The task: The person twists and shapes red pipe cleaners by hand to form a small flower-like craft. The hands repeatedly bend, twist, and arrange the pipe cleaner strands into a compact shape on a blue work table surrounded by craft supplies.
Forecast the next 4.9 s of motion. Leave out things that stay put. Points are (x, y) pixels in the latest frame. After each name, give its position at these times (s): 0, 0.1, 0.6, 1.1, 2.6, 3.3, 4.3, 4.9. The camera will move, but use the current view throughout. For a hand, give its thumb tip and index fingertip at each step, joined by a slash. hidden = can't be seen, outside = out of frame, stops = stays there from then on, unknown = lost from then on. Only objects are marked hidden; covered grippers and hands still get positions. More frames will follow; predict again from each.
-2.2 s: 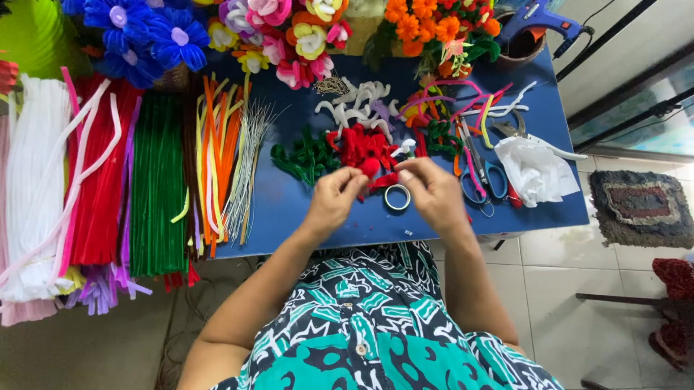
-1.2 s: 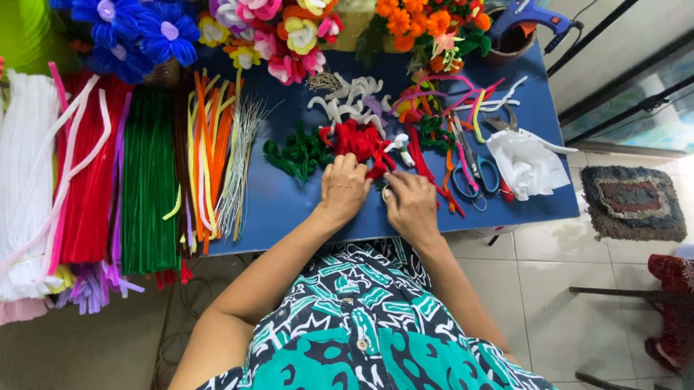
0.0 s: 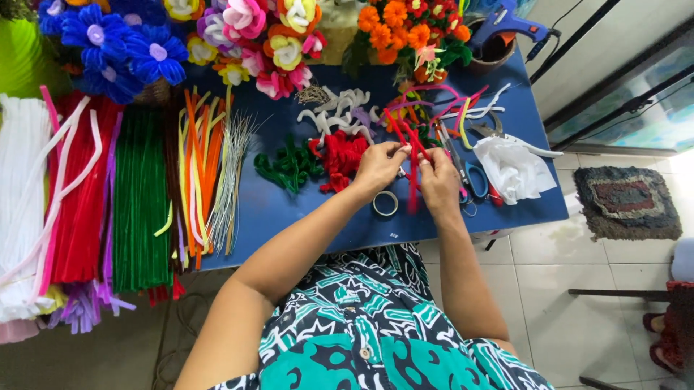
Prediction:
red pipe cleaner piece: (406, 136) (407, 136) (414, 122) (434, 111) (338, 147) stops
straight red pipe cleaner: (413, 182) (400, 175) (412, 183) (409, 172) stops
left hand: (410, 148)/(406, 149) (413, 147)/(411, 150) (412, 151)/(414, 135) (404, 132)/(409, 118) (343, 151)/(351, 154) (343, 148)/(348, 160) (349, 152)/(362, 149) (355, 150)/(365, 135)
right hand: (423, 160)/(420, 156) (422, 160)/(420, 156) (430, 138)/(428, 140) (449, 131)/(444, 131) (349, 162)/(348, 141) (348, 157)/(336, 147) (364, 166)/(348, 167) (371, 159)/(359, 151)

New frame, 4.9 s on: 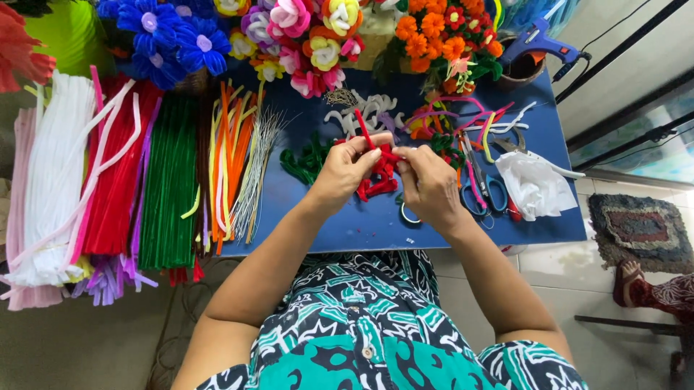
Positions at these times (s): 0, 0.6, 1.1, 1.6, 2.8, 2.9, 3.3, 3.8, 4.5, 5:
red pipe cleaner piece: (371, 143) (396, 151) (377, 151) (385, 143) (393, 154) (394, 152) (389, 147) (376, 154) (384, 160) (377, 167)
left hand: (386, 149)/(397, 135) (384, 163)/(399, 156) (367, 167)/(374, 176) (374, 160)/(378, 140) (385, 176)/(387, 189) (385, 174)/(389, 177) (380, 167)/(389, 171) (372, 168)/(375, 168) (379, 177)/(381, 175) (365, 168)/(369, 169)
right hand: (401, 159)/(390, 150) (405, 148)/(401, 147) (370, 154)/(369, 157) (388, 138)/(382, 141) (389, 150)/(385, 153) (387, 150)/(383, 152) (384, 147)/(382, 153) (374, 165)/(376, 165) (386, 158)/(377, 166) (382, 167)/(380, 165)

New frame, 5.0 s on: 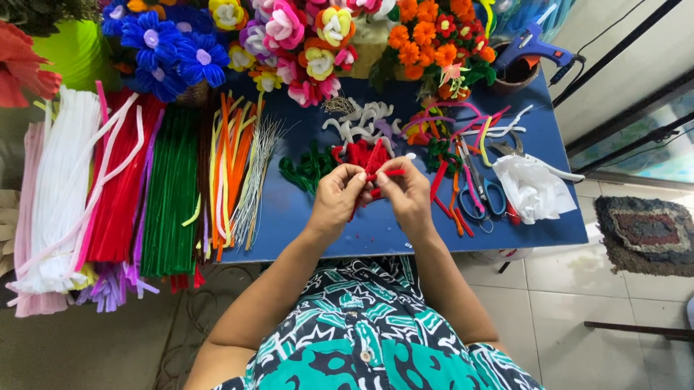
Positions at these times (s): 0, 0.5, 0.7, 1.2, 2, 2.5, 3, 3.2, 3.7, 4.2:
red pipe cleaner piece: (374, 173) (376, 184) (379, 191) (383, 186) (379, 194) (376, 194) (380, 198) (378, 191) (371, 189) (366, 181)
left hand: (363, 175)/(368, 175) (365, 188)/(366, 163) (373, 194)/(374, 167) (383, 201)/(385, 199) (385, 183)/(384, 182) (371, 178)/(368, 176) (382, 192)/(378, 190) (378, 182)/(375, 185) (367, 171)/(374, 172) (359, 167)/(370, 170)
right hand: (379, 174)/(377, 172) (378, 183)/(376, 177) (378, 189)/(378, 185) (385, 189)/(394, 196) (386, 196)/(393, 197) (386, 187)/(398, 195) (390, 188)/(398, 189) (395, 186)/(402, 190) (371, 192)/(366, 201) (364, 187)/(361, 203)

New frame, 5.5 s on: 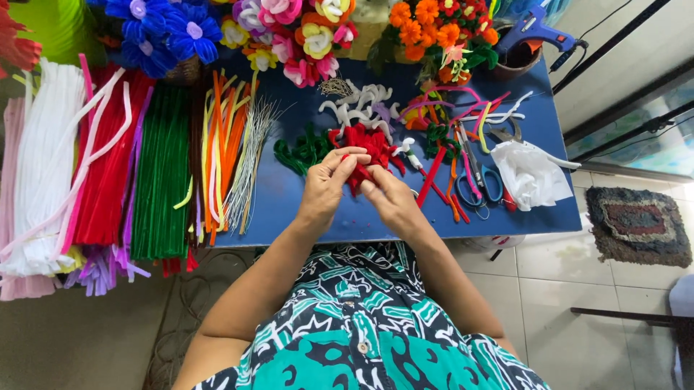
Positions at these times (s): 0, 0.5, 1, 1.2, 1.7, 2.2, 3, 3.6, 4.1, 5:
red pipe cleaner piece: (357, 171) (357, 174) (353, 169) (358, 160) (362, 181) (364, 199) (370, 221) (361, 197) (369, 193) (377, 204)
left hand: (356, 157)/(369, 155) (358, 161)/(375, 160) (346, 150)/(365, 153) (358, 165)/(364, 169) (367, 189)/(370, 197) (361, 205)/(353, 222) (369, 228)/(365, 243) (361, 206)/(358, 221) (363, 200)/(364, 219) (378, 213)/(382, 219)
right hand: (361, 184)/(358, 183) (360, 176)/(359, 192) (347, 175)/(337, 190) (357, 171)/(346, 188) (376, 176)/(380, 175) (372, 198)/(367, 203) (377, 213)/(376, 227) (368, 190)/(367, 203) (381, 198)/(373, 178) (380, 201)/(384, 206)

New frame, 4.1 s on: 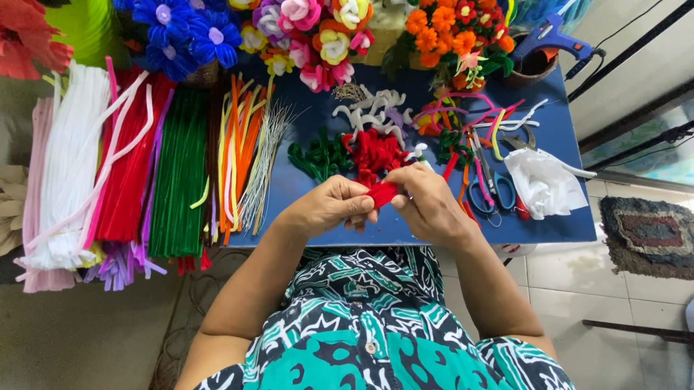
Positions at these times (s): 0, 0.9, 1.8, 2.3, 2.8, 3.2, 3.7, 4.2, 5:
red pipe cleaner piece: (381, 194) (389, 205) (378, 170) (355, 157) (347, 154) (345, 149) (347, 151) (351, 153) (354, 157)
left hand: (375, 201)/(375, 220) (389, 215)/(393, 221) (385, 187)/(393, 185) (370, 169)/(371, 161) (359, 160)/(357, 156) (362, 154)/(358, 148) (362, 157)/(359, 150) (365, 160)/(361, 152) (371, 161)/(368, 161)
right hand: (393, 199)/(385, 179) (392, 202)/(396, 208) (386, 194)/(371, 196) (392, 186)/(381, 174) (380, 197)/(372, 174) (398, 194)/(368, 173) (376, 202)/(367, 174) (378, 202)/(370, 175) (371, 197)/(372, 174)

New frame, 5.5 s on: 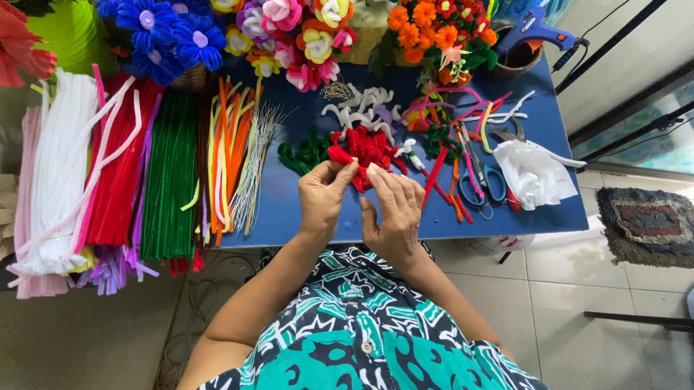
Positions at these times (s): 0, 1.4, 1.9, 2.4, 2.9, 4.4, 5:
red pipe cleaner piece: (344, 158) (362, 171) (358, 172) (354, 170) (357, 168) (372, 200) (361, 201)
left hand: (360, 163)/(357, 167) (378, 181)/(371, 186) (368, 185)/(366, 186) (366, 178)/(362, 175) (372, 178)/(366, 178) (373, 209)/(369, 224) (363, 214)/(357, 230)
right hand: (360, 196)/(367, 169) (372, 190)/(374, 194) (371, 186)/(374, 196) (364, 189)/(369, 185) (367, 183)/(373, 188) (377, 191)/(379, 186) (366, 197)/(374, 202)

